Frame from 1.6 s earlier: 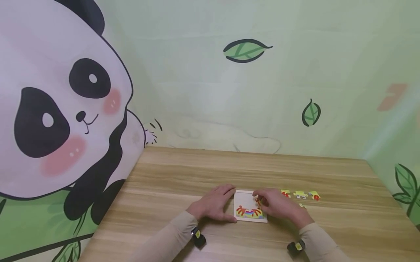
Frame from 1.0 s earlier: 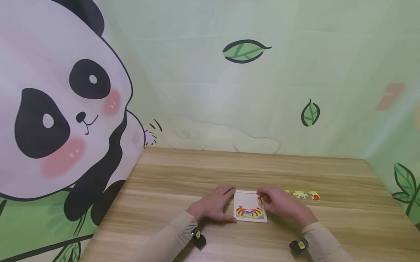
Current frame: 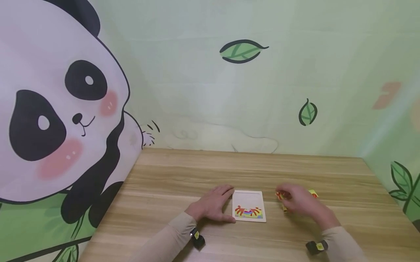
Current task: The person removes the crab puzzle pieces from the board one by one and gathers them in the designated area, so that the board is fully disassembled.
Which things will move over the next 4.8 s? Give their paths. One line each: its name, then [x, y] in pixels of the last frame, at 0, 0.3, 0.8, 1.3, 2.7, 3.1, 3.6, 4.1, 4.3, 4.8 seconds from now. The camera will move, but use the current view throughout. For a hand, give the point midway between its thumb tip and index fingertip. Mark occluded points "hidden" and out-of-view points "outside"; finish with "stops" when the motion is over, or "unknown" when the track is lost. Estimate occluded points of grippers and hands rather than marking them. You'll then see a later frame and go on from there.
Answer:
orange and yellow crab body puzzle piece: [280, 196] [289, 195] [298, 197] [307, 201] [312, 211] stops
right hand: [271, 191] [278, 191] [287, 192] [295, 196] [301, 205] [301, 205] [299, 206] [299, 203] [294, 198] [267, 189]

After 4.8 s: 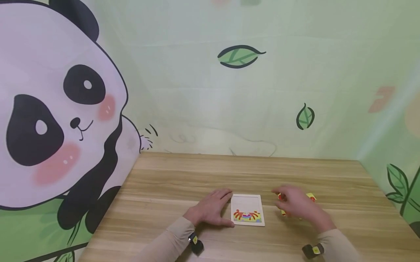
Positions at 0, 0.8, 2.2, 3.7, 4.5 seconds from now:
yellow puzzle piece with red crab legs: [238, 215] [238, 215] [237, 215] [240, 212] [252, 202]
right hand: [266, 192] [235, 202] [234, 210] [234, 208] [243, 197]

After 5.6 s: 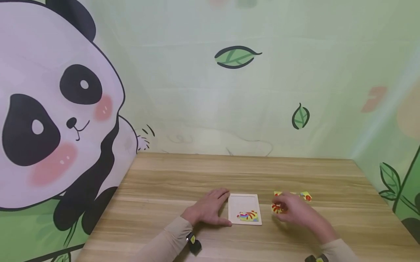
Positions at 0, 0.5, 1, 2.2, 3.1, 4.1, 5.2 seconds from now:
yellow puzzle piece with red crab legs: [277, 208] [284, 215] [287, 223] [287, 224] [287, 228] hidden hidden
right hand: [267, 203] [271, 210] [275, 218] [277, 219] [249, 202] [238, 209] [239, 211]

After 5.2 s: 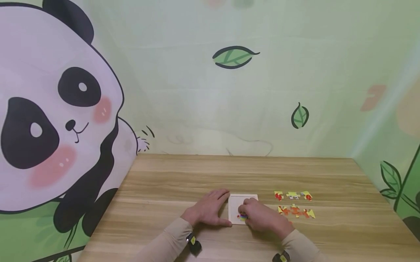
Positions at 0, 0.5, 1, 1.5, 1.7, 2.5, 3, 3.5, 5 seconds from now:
puzzle piece with purple and blue stripes: [243, 217] [243, 216] [244, 216] [244, 216] [244, 216] [246, 213] [246, 211] [250, 209] [281, 209]
right hand: [239, 211] [239, 211] [239, 210] [239, 209] [240, 209] [241, 209] [240, 208] [242, 204] [270, 203]

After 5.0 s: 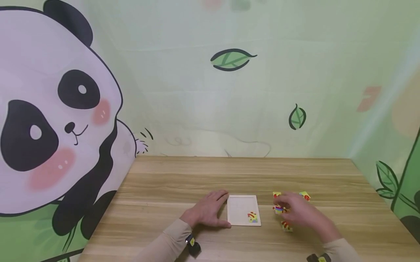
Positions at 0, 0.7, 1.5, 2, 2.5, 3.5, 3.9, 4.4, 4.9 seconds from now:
puzzle piece with purple and blue stripes: [280, 210] [293, 216] [300, 226] [300, 226] [299, 228] hidden hidden hidden hidden
right hand: [269, 203] [280, 209] [288, 219] [289, 221] [288, 221] [280, 215] [269, 210] [258, 209] [248, 210]

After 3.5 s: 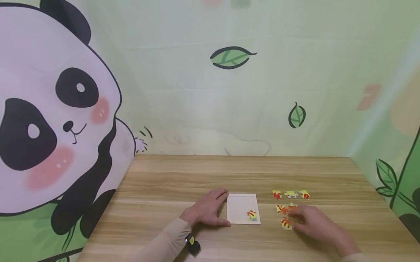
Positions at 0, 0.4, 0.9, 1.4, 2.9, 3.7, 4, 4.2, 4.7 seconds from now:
crab leg puzzle piece with blue corner: [252, 215] [252, 215] [252, 215] [252, 215] [253, 216] [259, 210] [269, 208] [275, 206] [284, 207]
right hand: [280, 214] [269, 209] [258, 208] [247, 209] [245, 211] [250, 204] [257, 201] [263, 200] [273, 201]

